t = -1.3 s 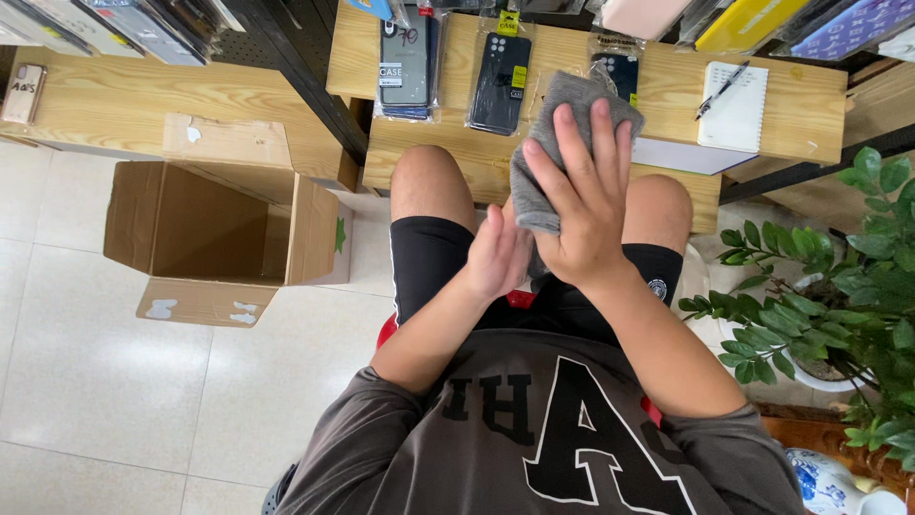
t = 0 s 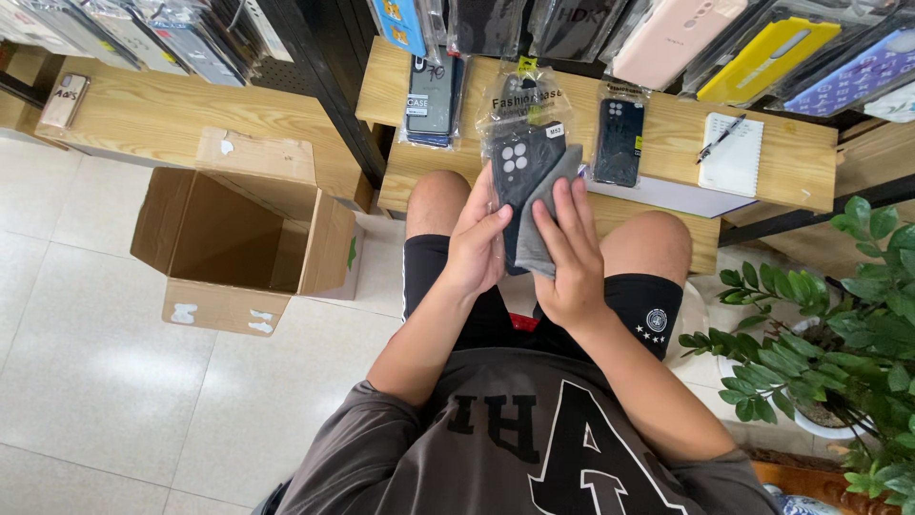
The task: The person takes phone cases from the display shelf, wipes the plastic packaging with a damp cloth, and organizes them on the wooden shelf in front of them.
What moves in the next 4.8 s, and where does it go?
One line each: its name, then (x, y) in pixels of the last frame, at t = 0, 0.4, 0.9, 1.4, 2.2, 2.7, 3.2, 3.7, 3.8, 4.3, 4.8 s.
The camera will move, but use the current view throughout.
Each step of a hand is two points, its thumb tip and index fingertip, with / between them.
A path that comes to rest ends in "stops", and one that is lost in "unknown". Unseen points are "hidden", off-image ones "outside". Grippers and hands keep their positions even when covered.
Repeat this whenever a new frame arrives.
gray cloth: (548, 222) (551, 263) (586, 195) (567, 255) (521, 243) (547, 262) (569, 253) (553, 274) (562, 275) (551, 241) (613, 217)
dark phone case in clear plastic bag: (523, 164) (505, 166) (539, 204) (502, 176) (517, 172) (480, 174) (508, 173) (526, 178) (525, 193) (548, 217) (574, 245)
left hand: (516, 217)/(504, 159) (490, 200)/(470, 146) (544, 239)/(532, 185) (505, 207)/(489, 150) (447, 198)/(505, 147) (461, 192)/(449, 153) (520, 207)/(502, 168) (536, 219)/(524, 191) (530, 213)/(521, 188) (567, 254)/(582, 205) (578, 279)/(600, 232)
right hand: (541, 241)/(535, 208) (573, 265)/(570, 259) (580, 216)/(584, 179) (598, 249)/(597, 244) (504, 285)/(483, 255) (573, 272)/(557, 260) (589, 247)/(580, 234) (562, 265)/(557, 259) (585, 267)/(587, 259) (517, 322)/(515, 254) (620, 221)/(606, 213)

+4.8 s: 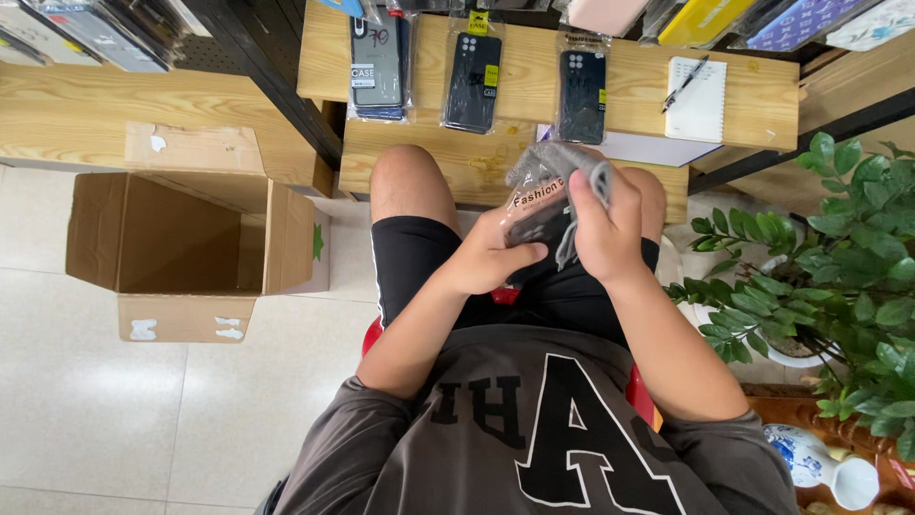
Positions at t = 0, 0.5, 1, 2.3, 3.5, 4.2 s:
gray cloth: (579, 183) (523, 191) (514, 208) (521, 238) (560, 198) (499, 244)
dark phone case in clear plastic bag: (540, 217) (502, 216) hidden hidden (501, 202) (497, 175)
left hand: (548, 253)/(566, 201) (532, 216)/(538, 177) (533, 264)/(554, 211) (523, 301)/(537, 275) (481, 194)/(512, 176) (429, 191)/(488, 163)
right hand: (586, 187)/(571, 179) (521, 244)/(512, 199) (481, 263)/(469, 215) (515, 302)/(474, 258) (590, 188)/(587, 164) (472, 297)/(452, 258)

